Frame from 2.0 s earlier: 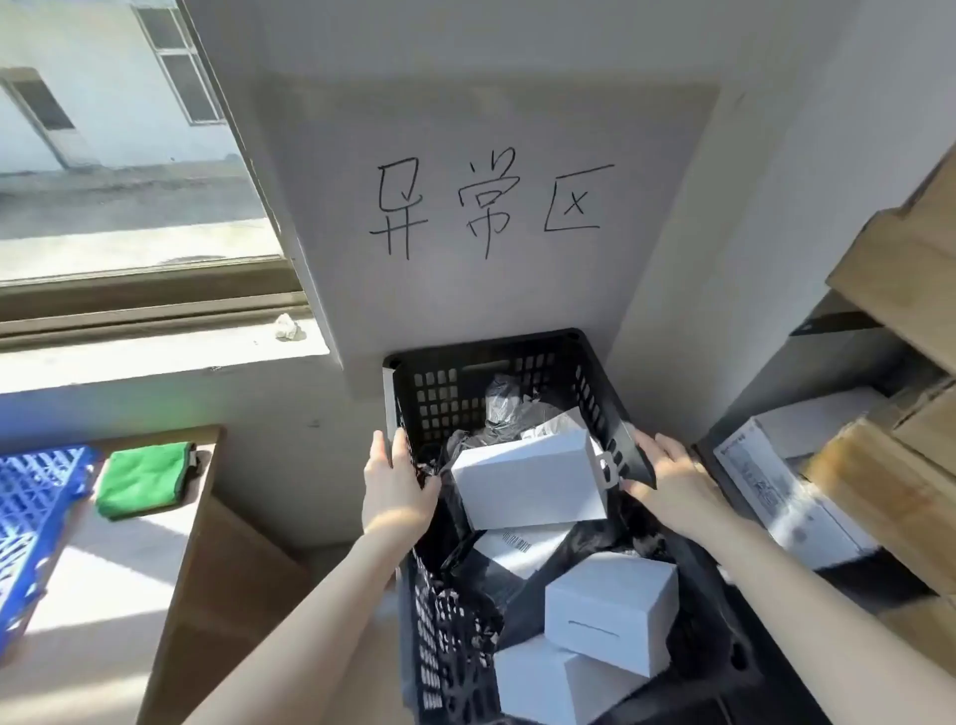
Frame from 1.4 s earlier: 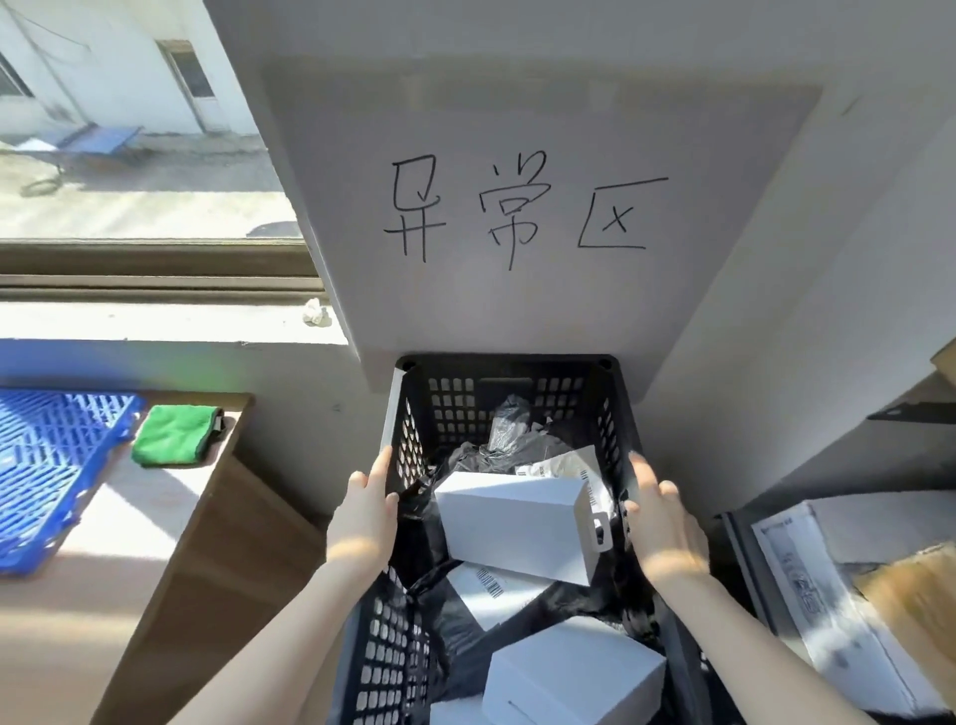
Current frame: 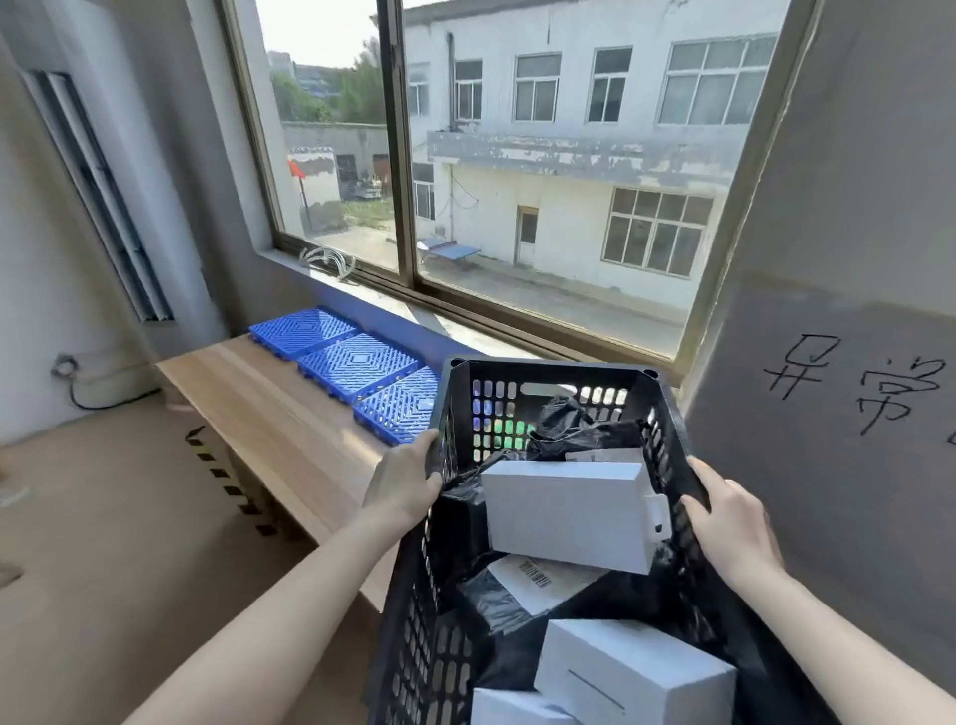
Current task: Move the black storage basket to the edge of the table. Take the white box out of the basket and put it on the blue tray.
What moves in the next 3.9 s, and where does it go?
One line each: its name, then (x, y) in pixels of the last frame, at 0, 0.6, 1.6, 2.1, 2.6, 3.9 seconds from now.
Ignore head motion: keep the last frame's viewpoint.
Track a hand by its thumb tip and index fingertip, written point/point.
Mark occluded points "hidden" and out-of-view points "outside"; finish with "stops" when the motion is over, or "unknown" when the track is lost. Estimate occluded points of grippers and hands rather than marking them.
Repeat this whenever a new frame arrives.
black plastic storage basket: (560, 561) (354, 506) (316, 423) (315, 406) (316, 414) (303, 348)
white cardboard box: (569, 513) (330, 449) (272, 365) (272, 354) (261, 340) (240, 310)
white cardboard box: (635, 676) (406, 547) (345, 406) (343, 390) (352, 390) (352, 390)
white cardboard box: (515, 710) (289, 595) (298, 395) (285, 373) hidden (233, 358)
black package with white label: (600, 445) (352, 387) (274, 333) (274, 324) stops
black package with white label: (556, 426) (288, 382) (228, 321) (223, 309) (226, 305) hidden
left hand: (433, 468)/(435, 424) (173, 458)/(172, 418) (166, 383)/(153, 363) (175, 354)/(159, 345) (232, 324)/(234, 314) (210, 290)/(232, 279)
right hand: (687, 498)/(691, 457) (419, 409)/(417, 378) (322, 330)/(315, 314) (319, 319)/(312, 303) (315, 320)/(313, 305) (238, 267)/(259, 250)

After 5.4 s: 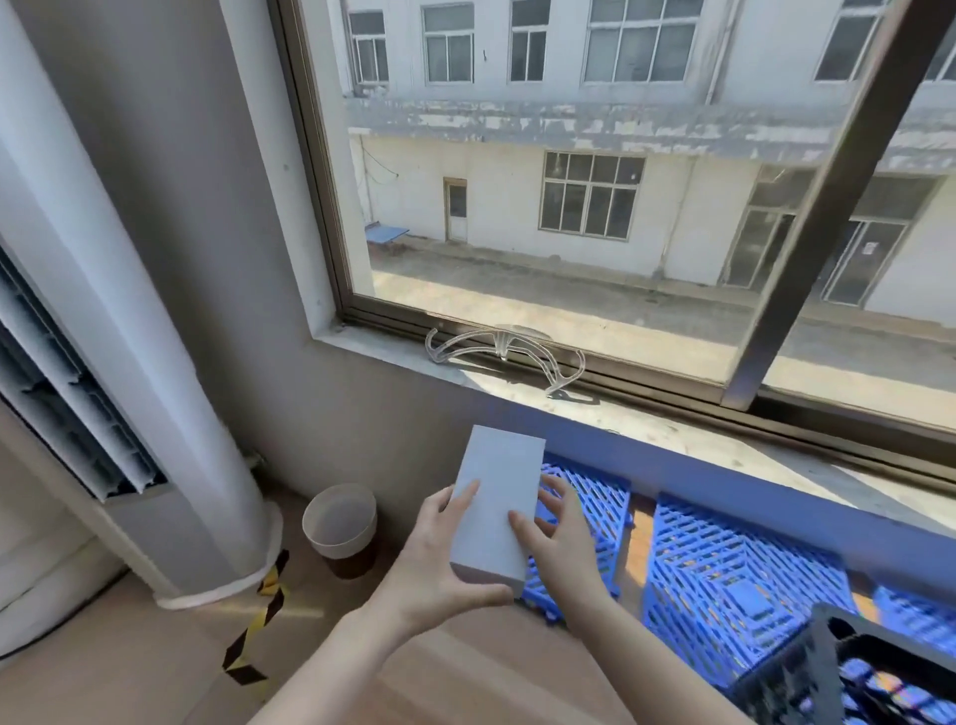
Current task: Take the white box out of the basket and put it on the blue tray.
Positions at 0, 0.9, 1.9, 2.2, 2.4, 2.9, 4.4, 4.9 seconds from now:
white cardboard box: (497, 505) (510, 492) (507, 474) stops
left hand: (512, 592)/(478, 480) (499, 516)/(498, 467) (481, 491)/(486, 457) (484, 487)/(488, 463) (538, 516)/(544, 489) outside outside outside
right hand: (510, 512)/(534, 476) (505, 509)/(527, 475) (489, 501)/(512, 473) (521, 504)/(541, 474) (584, 527)/(604, 501) outside unknown

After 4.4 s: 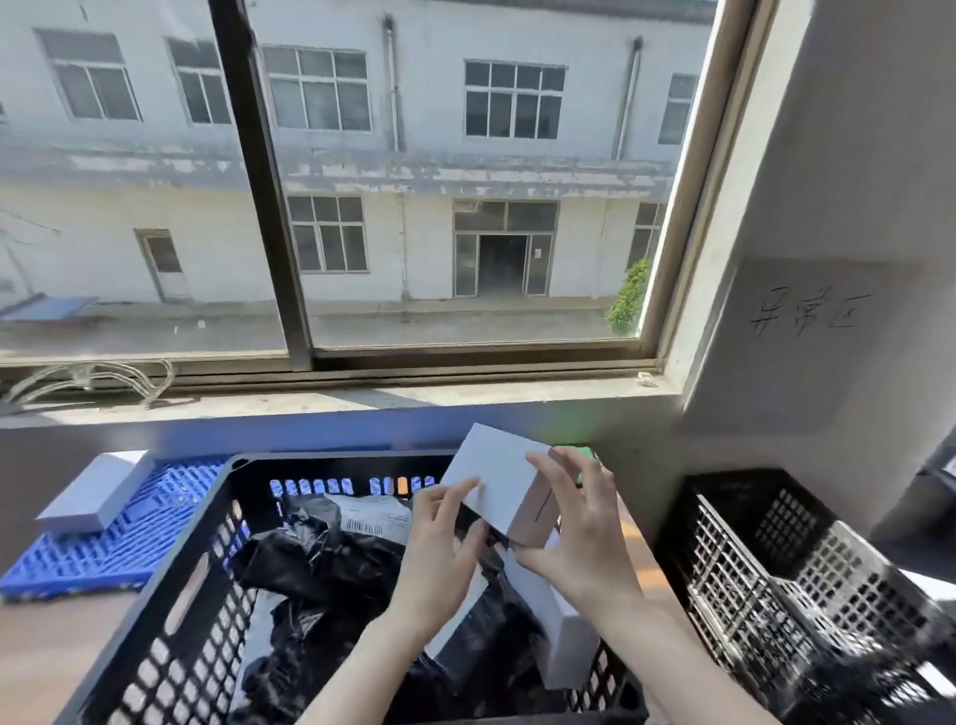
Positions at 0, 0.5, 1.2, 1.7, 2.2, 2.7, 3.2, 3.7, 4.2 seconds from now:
white cardboard box: (503, 481) (310, 445) (11, 493) (101, 462) (177, 509) (196, 530) (198, 521) (207, 501) (202, 496)
left hand: (482, 519)/(484, 480) (251, 494)/(226, 457) outside outside (87, 528)/(100, 480) (120, 533)/(134, 493) (110, 533)/(128, 497) (123, 539)/(136, 491) (114, 517)/(132, 487)
right hand: (513, 544)/(529, 456) (270, 547)/(309, 446) outside (44, 450)/(61, 427) (138, 493)/(140, 477) (157, 511)/(164, 498) (139, 522)/(155, 502) (142, 521)/(164, 489) (145, 506)/(173, 482)

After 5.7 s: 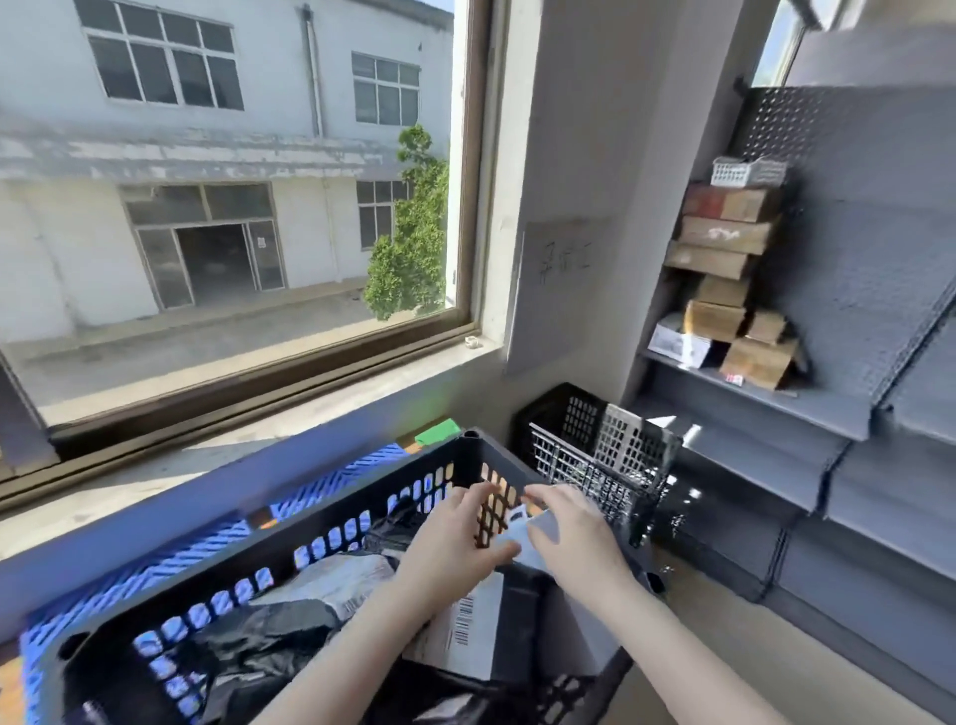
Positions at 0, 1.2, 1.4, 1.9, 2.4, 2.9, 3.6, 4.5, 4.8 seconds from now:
white cardboard box: (560, 598) (560, 530) (544, 506) (295, 533) outside outside outside outside outside
left hand: (517, 541)/(502, 483) (560, 549)/(538, 479) (566, 552)/(514, 448) (348, 654)/(211, 544) outside outside outside outside outside
right hand: (526, 521)/(520, 485) (564, 523)/(557, 487) (556, 497)/(553, 456) (303, 525)/(324, 447) outside outside outside outside outside

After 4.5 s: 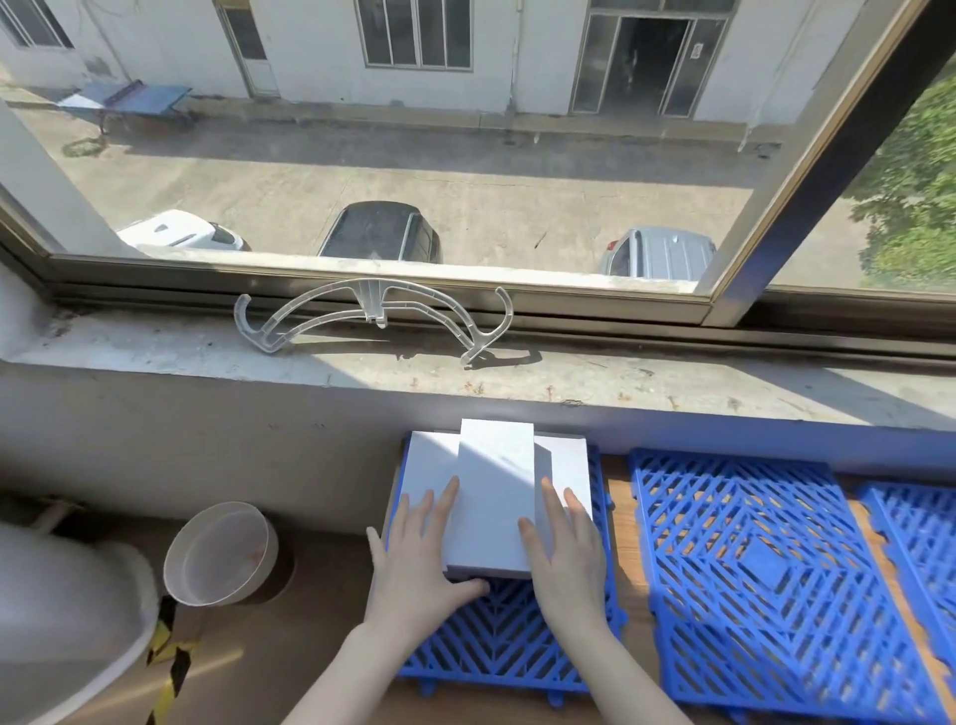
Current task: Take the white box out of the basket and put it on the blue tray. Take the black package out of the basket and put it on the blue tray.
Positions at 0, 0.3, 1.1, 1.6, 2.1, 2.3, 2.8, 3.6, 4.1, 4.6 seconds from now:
left hand: (490, 576)/(452, 476) (493, 590)/(465, 485) (486, 563)/(468, 487) (488, 577)/(470, 485) outside outside outside unknown
right hand: (524, 516)/(544, 477) (530, 534)/(545, 493) (543, 529)/(550, 495) (554, 532)/(564, 493) outside/(895, 722) outside outside unknown

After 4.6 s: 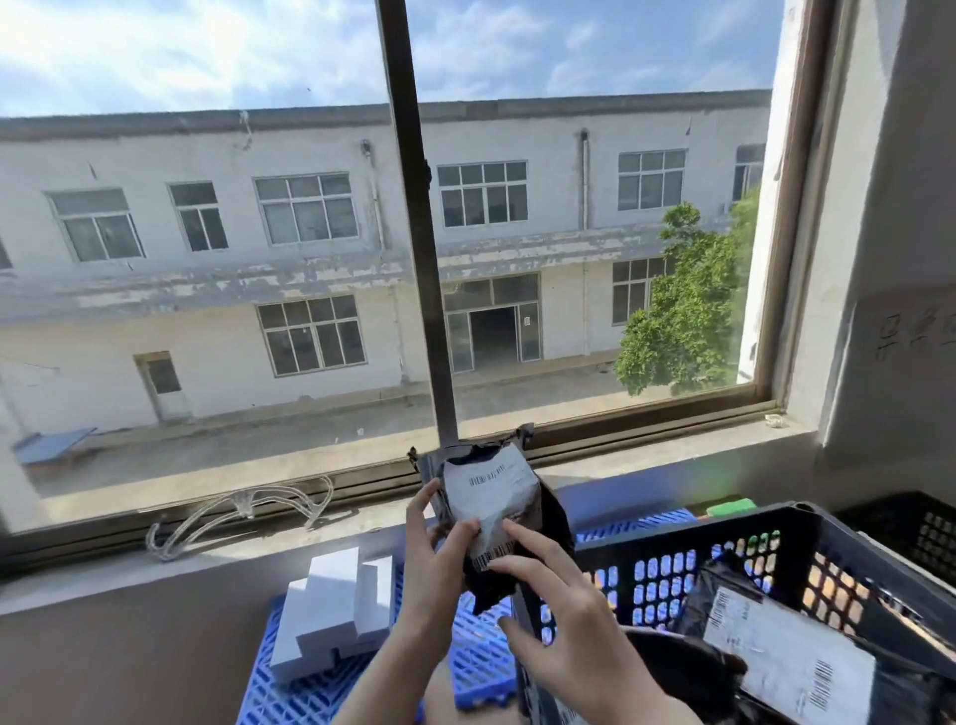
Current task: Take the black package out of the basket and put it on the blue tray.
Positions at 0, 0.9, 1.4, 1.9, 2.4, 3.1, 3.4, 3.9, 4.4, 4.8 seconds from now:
black package with white label: (493, 511) (437, 539) (468, 595) (468, 589) (477, 584) stops
black package with white label: (684, 665) (684, 665) (684, 665) (684, 665) (684, 665) (684, 665) (684, 665) (634, 659) (643, 650) (650, 587)
left hand: (472, 524)/(449, 481) (416, 545)/(403, 515) (452, 593)/(441, 577) (447, 609)/(443, 580) (455, 612)/(457, 587) (434, 562)/(435, 543) (492, 555)/(496, 536) (660, 644)/(618, 593) (667, 649)/(655, 621) (680, 606)/(664, 572)
right hand: (503, 618)/(487, 563) (455, 540)/(462, 513) (487, 594)/(493, 567) (482, 598)/(489, 573) (475, 630)/(487, 602) (433, 543)/(434, 519) (535, 554)/(526, 527) (661, 651)/(670, 605) (670, 652)/(670, 626) (692, 613)/(701, 581)

